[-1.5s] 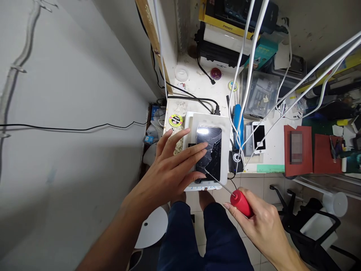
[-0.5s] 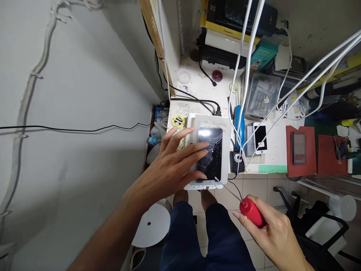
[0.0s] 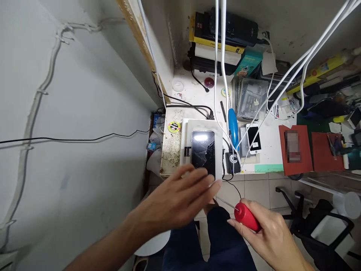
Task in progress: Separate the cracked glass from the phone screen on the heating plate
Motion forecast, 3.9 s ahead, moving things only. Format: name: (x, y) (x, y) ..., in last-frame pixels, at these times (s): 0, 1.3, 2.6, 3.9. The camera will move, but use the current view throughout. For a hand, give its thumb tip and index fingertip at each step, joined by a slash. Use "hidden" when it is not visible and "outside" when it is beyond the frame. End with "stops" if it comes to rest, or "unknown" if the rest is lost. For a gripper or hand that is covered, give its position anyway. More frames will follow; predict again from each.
red-handled tool with thin metal rod: (244, 215) (245, 216) (250, 216) (242, 189)
left hand: (209, 193)/(216, 185) (173, 150)/(179, 147) (201, 154)/(206, 159) (193, 165)/(196, 149)
right hand: (233, 220)/(238, 213) (234, 223)/(239, 209) (239, 221)/(244, 209) (229, 193)/(237, 189)

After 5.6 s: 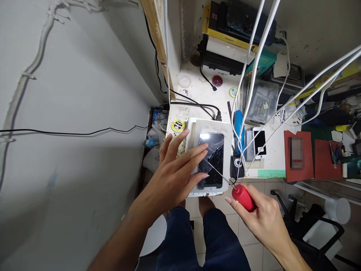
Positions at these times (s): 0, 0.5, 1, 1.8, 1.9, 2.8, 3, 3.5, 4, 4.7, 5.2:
red-handled tool with thin metal rod: (241, 196) (243, 200) (251, 197) (254, 214) (252, 225) (258, 246) (257, 244) (251, 237) (251, 230) (240, 209) (238, 212)
left hand: (202, 171)/(210, 154) (203, 172)/(210, 153) (204, 173)/(210, 154) (209, 182)/(215, 175) (215, 206)/(227, 196) (143, 263)/(166, 252) (147, 194)/(150, 209) (173, 159)/(181, 150) (174, 155)/(181, 149) (193, 177)/(212, 172) (191, 175)/(210, 172)
right hand: (230, 200)/(236, 195) (232, 205)/(238, 200) (240, 202)/(246, 197) (243, 221)/(248, 211) (242, 229)/(246, 221) (254, 254)/(251, 231) (249, 245)/(253, 232) (242, 243)/(247, 227) (242, 234)/(246, 220) (229, 212)/(235, 204) (228, 215)/(234, 207)

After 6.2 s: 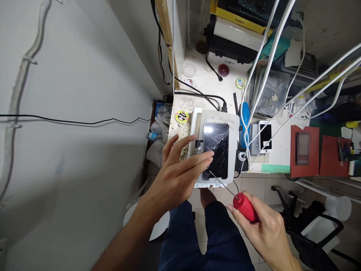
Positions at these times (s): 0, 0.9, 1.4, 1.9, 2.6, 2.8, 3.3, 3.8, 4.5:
red-handled tool with thin metal rod: (243, 205) (242, 207) (239, 208) (238, 210) (243, 210) (242, 211) (243, 211) (241, 213) (238, 211)
right hand: (233, 208)/(239, 199) (233, 210)/(239, 200) (229, 210)/(234, 203) (229, 213)/(234, 206) (233, 213)/(239, 205) (233, 214)/(237, 206) (235, 214)/(239, 206) (233, 216)/(237, 207) (229, 214)/(233, 206)

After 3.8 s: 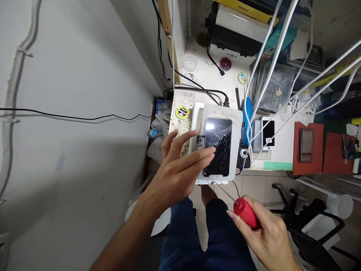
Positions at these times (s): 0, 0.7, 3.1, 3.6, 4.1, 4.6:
red-handled tool with thin metal rod: (243, 210) (240, 208) (253, 234) (252, 228) (245, 212) (240, 209)
left hand: (198, 160)/(216, 159) (198, 160)/(215, 159) (179, 142)/(179, 148) (182, 142)/(184, 145) (186, 145)/(185, 150) (182, 161)/(201, 156)
right hand: (235, 213)/(239, 204) (230, 211)/(235, 203) (242, 235)/(248, 225) (242, 229)/(248, 223) (235, 216)/(241, 204) (232, 212)/(237, 203)

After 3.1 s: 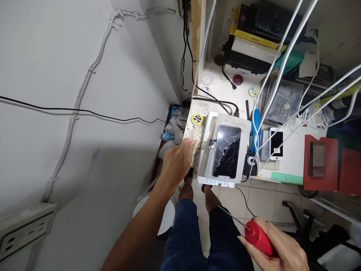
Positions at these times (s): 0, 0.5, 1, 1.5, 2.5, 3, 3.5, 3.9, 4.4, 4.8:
red-handled tool with thin metal rod: (256, 236) (255, 229) (250, 214) (245, 210) (244, 211) (241, 211) (244, 207) (241, 207) (241, 209) (240, 210)
left hand: (193, 144)/(192, 149) (196, 144)/(196, 147) (198, 147)/(197, 151) (196, 159)/(213, 155) (203, 165)/(222, 163) stops
right hand: (246, 236)/(252, 226) (246, 229)/(252, 223) (240, 216)/(246, 206) (237, 212)/(242, 205) (235, 212)/(241, 205) (233, 213)/(238, 206) (235, 208)/(241, 202) (233, 209)/(239, 202) (232, 210)/(238, 204) (233, 211)/(237, 205)

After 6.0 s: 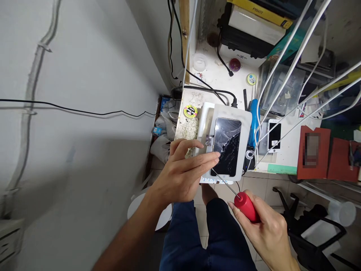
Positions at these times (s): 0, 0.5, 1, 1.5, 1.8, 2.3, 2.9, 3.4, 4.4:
red-handled tool with thin metal rod: (244, 204) (243, 206) (244, 204) (245, 207) (244, 208) (244, 207) (248, 201) (245, 200) (256, 206)
left hand: (199, 165)/(223, 163) (198, 165)/(221, 163) (200, 164)/(221, 162) (200, 164)/(221, 162) (199, 164)/(221, 163) (197, 165)/(220, 163) (198, 165)/(221, 163) (197, 164)/(222, 157) (212, 160)/(233, 164)
right hand: (235, 205)/(240, 198) (235, 207)/(240, 200) (235, 206)/(240, 198) (236, 208)/(241, 201) (236, 209)/(241, 202) (235, 208)/(241, 201) (238, 202)/(245, 196) (235, 202)/(242, 195) (245, 208)/(252, 200)

